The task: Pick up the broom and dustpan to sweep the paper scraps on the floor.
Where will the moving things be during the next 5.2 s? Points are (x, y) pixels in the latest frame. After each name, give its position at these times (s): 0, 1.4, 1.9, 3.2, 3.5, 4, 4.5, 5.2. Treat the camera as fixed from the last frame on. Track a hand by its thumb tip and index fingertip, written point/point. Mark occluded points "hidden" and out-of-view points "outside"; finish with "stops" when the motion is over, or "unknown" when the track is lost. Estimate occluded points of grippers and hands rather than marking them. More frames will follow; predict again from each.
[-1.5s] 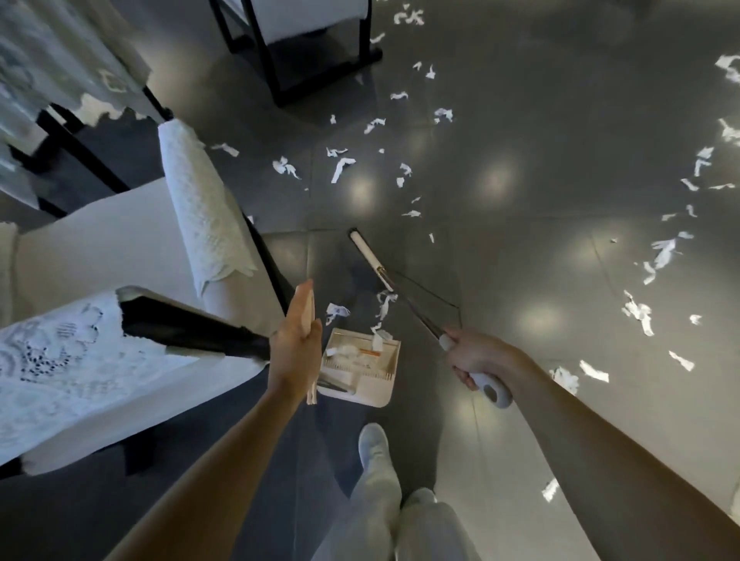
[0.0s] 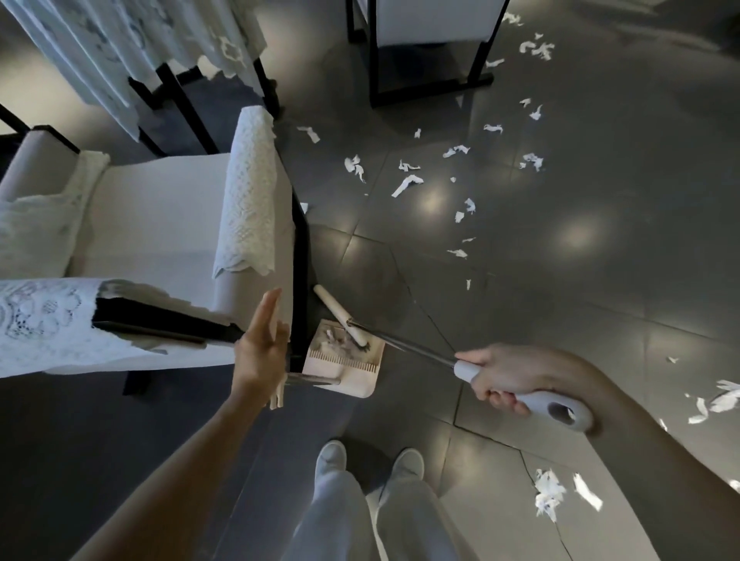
broom with metal shaft and white grip: (416, 349) (485, 217) (555, 142) (439, 229) (456, 232) (481, 244) (456, 263) (443, 238)
beige long-handled dustpan: (340, 361) (420, 224) (468, 188) (394, 250) (399, 242) (402, 267) (401, 275) (405, 245)
left hand: (281, 325)/(277, 288) (375, 195)/(382, 164) (430, 164)/(435, 134) (347, 200)/(342, 170) (349, 198)/(347, 167) (355, 233)/(363, 198) (350, 237)/(344, 205) (347, 209)/(342, 178)
right hand: (478, 388)/(448, 351) (518, 243)/(502, 234) (588, 169)/(570, 156) (475, 252)/(463, 247) (508, 246)/(478, 236) (521, 267)/(497, 247) (496, 290)/(472, 271) (482, 256)/(457, 249)

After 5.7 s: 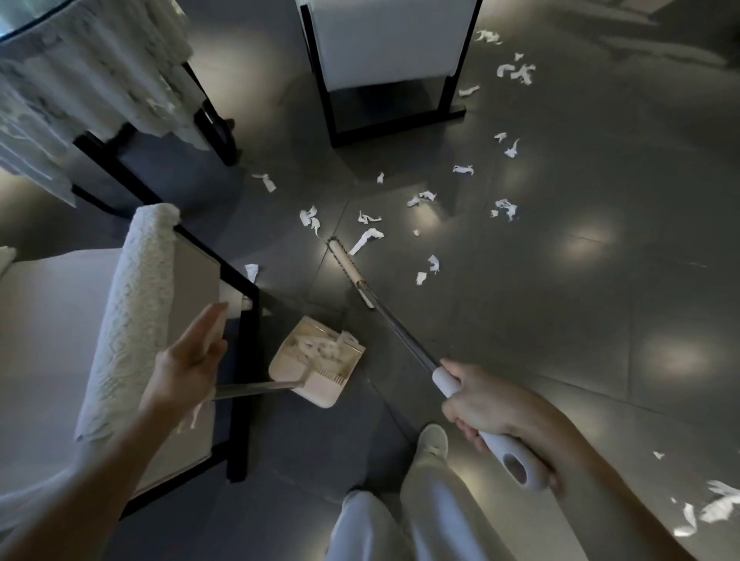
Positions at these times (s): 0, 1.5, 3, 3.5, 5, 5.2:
broom with metal shaft and white grip: (410, 342) (328, 441) (493, 258) (530, 180) (552, 71) (535, 75)
beige long-handled dustpan: (312, 365) (238, 440) (444, 238) (454, 180) (509, 105) (494, 116)
left hand: (218, 337)/(219, 298) (183, 394)/(183, 356) (400, 187)/(404, 156) (417, 150)/(419, 118) (467, 104)/(468, 66) (447, 117)/(442, 86)
right hand: (450, 410)/(432, 357) (387, 509)/(370, 450) (546, 290)/(517, 272) (576, 214)/(559, 198) (598, 82)/(568, 80) (578, 87)/(552, 86)

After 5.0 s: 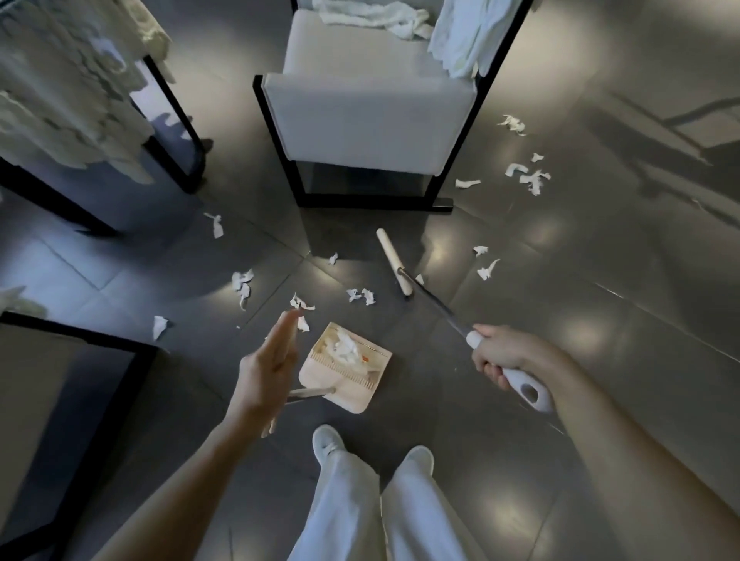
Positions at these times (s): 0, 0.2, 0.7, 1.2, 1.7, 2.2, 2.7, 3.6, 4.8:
broom with metal shaft and white grip: (445, 311) (438, 293) (406, 325) (377, 333) (342, 362) (242, 324) (214, 363) (301, 206) (150, 141)
beige long-handled dustpan: (341, 371) (320, 377) (297, 394) (290, 389) (266, 388) (186, 397) (154, 392) (201, 259) (109, 207)
long white paper strip: (302, 324) (302, 324) (302, 324) (302, 324) (302, 324) (199, 334) hidden hidden hidden
twisted white paper scrap: (216, 226) (216, 226) (216, 226) (216, 226) (216, 226) (216, 226) (216, 226) (216, 226) (125, 158)
left hand: (291, 348)/(294, 309) (254, 361)/(257, 322) (225, 379)/(218, 338) (220, 373)/(213, 333) (197, 372)/(185, 332) (115, 397)/(91, 359) (101, 376)/(66, 341) (124, 259)/(101, 219) (37, 229)/outside
right hand: (484, 364)/(467, 324) (473, 344)/(460, 310) (456, 364)/(436, 330) (421, 374)/(404, 340) (401, 401)/(375, 362) (281, 346)/(271, 323) (260, 378)/(245, 357) (327, 224)/(324, 216) (186, 142)/(177, 140)

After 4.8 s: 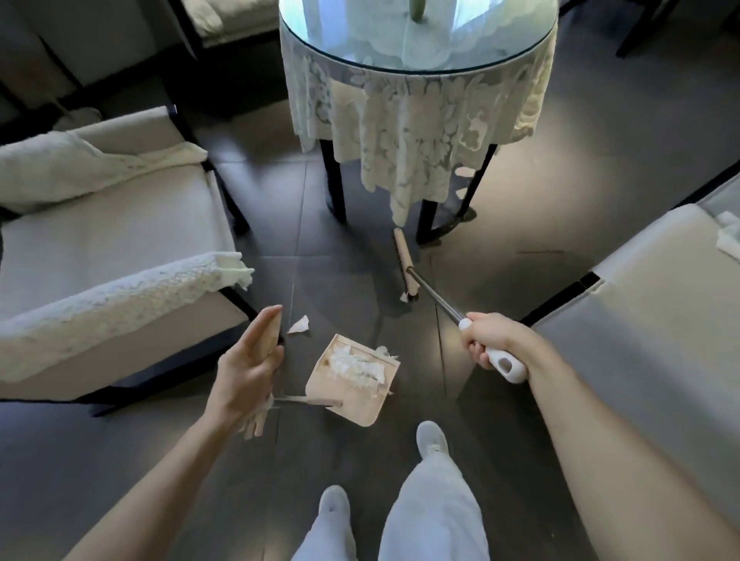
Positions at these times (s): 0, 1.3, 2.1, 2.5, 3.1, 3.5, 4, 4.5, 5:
broom with metal shaft and white grip: (439, 301) (351, 316) (432, 425) (439, 363) (449, 460) outside outside outside outside
beige long-handled dustpan: (348, 383) (333, 417) (321, 547) (356, 520) (380, 483) (393, 560) outside outside outside
triangular white paper scrap: (299, 325) hidden (365, 387) (376, 387) hidden hidden hidden hidden hidden
left hand: (282, 351)/(283, 310) (256, 458)/(227, 421) (258, 537)/(246, 483) (287, 518)/(283, 466) (311, 442)/(305, 400) (331, 499)/(343, 463) outside outside outside
right hand: (469, 344)/(462, 313) (396, 320)/(374, 315) (505, 463)/(467, 428) (489, 404)/(463, 380) (509, 505)/(475, 460) outside outside unknown

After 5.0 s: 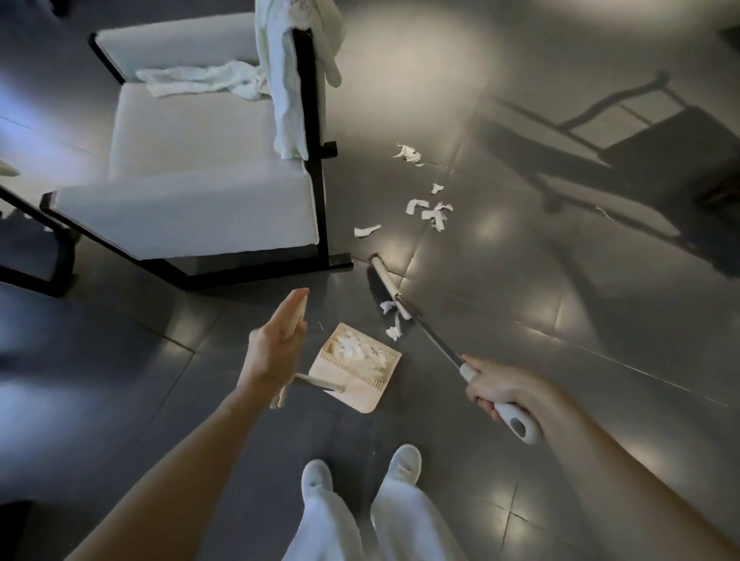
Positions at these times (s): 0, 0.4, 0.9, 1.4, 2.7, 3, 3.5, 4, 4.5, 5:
broom with metal shaft and white grip: (437, 341) (424, 371) (487, 249) (522, 119) (494, 99) (512, 61) (485, 24) (519, 36) (516, 56) (451, 104)
beige long-handled dustpan: (350, 370) (346, 358) (392, 253) (472, 142) (458, 84) (459, 73) (469, 30) (480, 34) (480, 87) (454, 141)
ragged white paper clump: (435, 214) (435, 214) (435, 214) (480, 116) hidden hidden hidden hidden hidden hidden
crumpled white paper scrap: (408, 154) (408, 154) (408, 154) (408, 154) (408, 154) (408, 154) (453, 26) hidden hidden hidden
short white paper strip: (367, 230) (367, 230) (367, 230) (367, 230) (367, 230) (367, 230) (367, 230) (367, 230) (367, 230) (421, 121)
left hand: (297, 320)/(303, 287) (300, 312)/(300, 277) (357, 221)/(365, 178) (439, 115)/(441, 83) (439, 51)/(438, 21) (434, 45)/(434, 15) (439, 25)/outside (440, 26)/outside (439, 97)/(436, 55) (405, 143)/(398, 104)
right hand: (474, 396)/(459, 356) (483, 426)/(456, 380) (528, 293)/(515, 261) (557, 147)/(536, 147) (529, 111)/(505, 116) (549, 66)/(525, 67) (510, 36)/(496, 44) (566, 25)/(530, 39) (566, 49)/(530, 56) (486, 110)/(471, 120)

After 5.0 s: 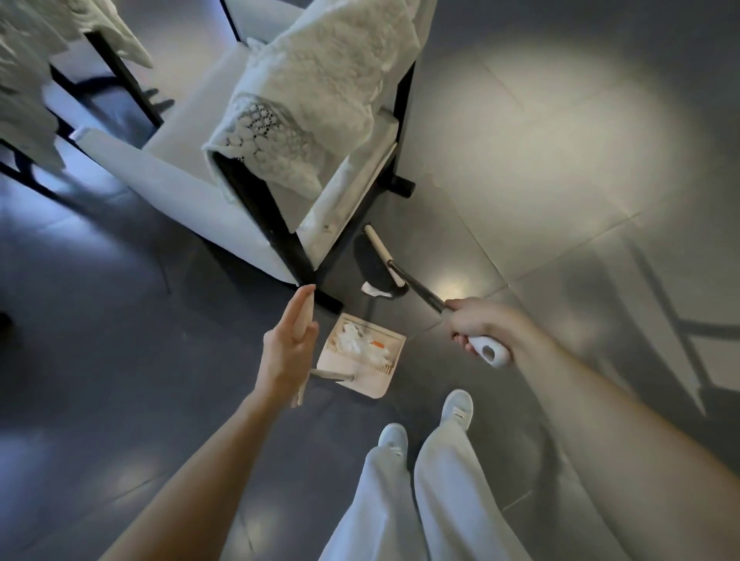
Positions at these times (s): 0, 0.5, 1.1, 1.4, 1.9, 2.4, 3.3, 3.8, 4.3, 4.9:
broom with metal shaft and white grip: (424, 294) (448, 352) (693, 428) outside outside outside outside outside outside (214, 405)
beige long-handled dustpan: (357, 359) (378, 351) (601, 369) outside outside outside outside outside outside outside
left hand: (307, 320)/(312, 282) (344, 311)/(354, 276) (570, 318)/(622, 294) (720, 367)/outside outside outside outside outside outside outside
right hand: (453, 332)/(437, 325) (493, 399)/(466, 356) (703, 507)/(695, 453) outside outside outside outside outside outside (259, 394)/(245, 383)

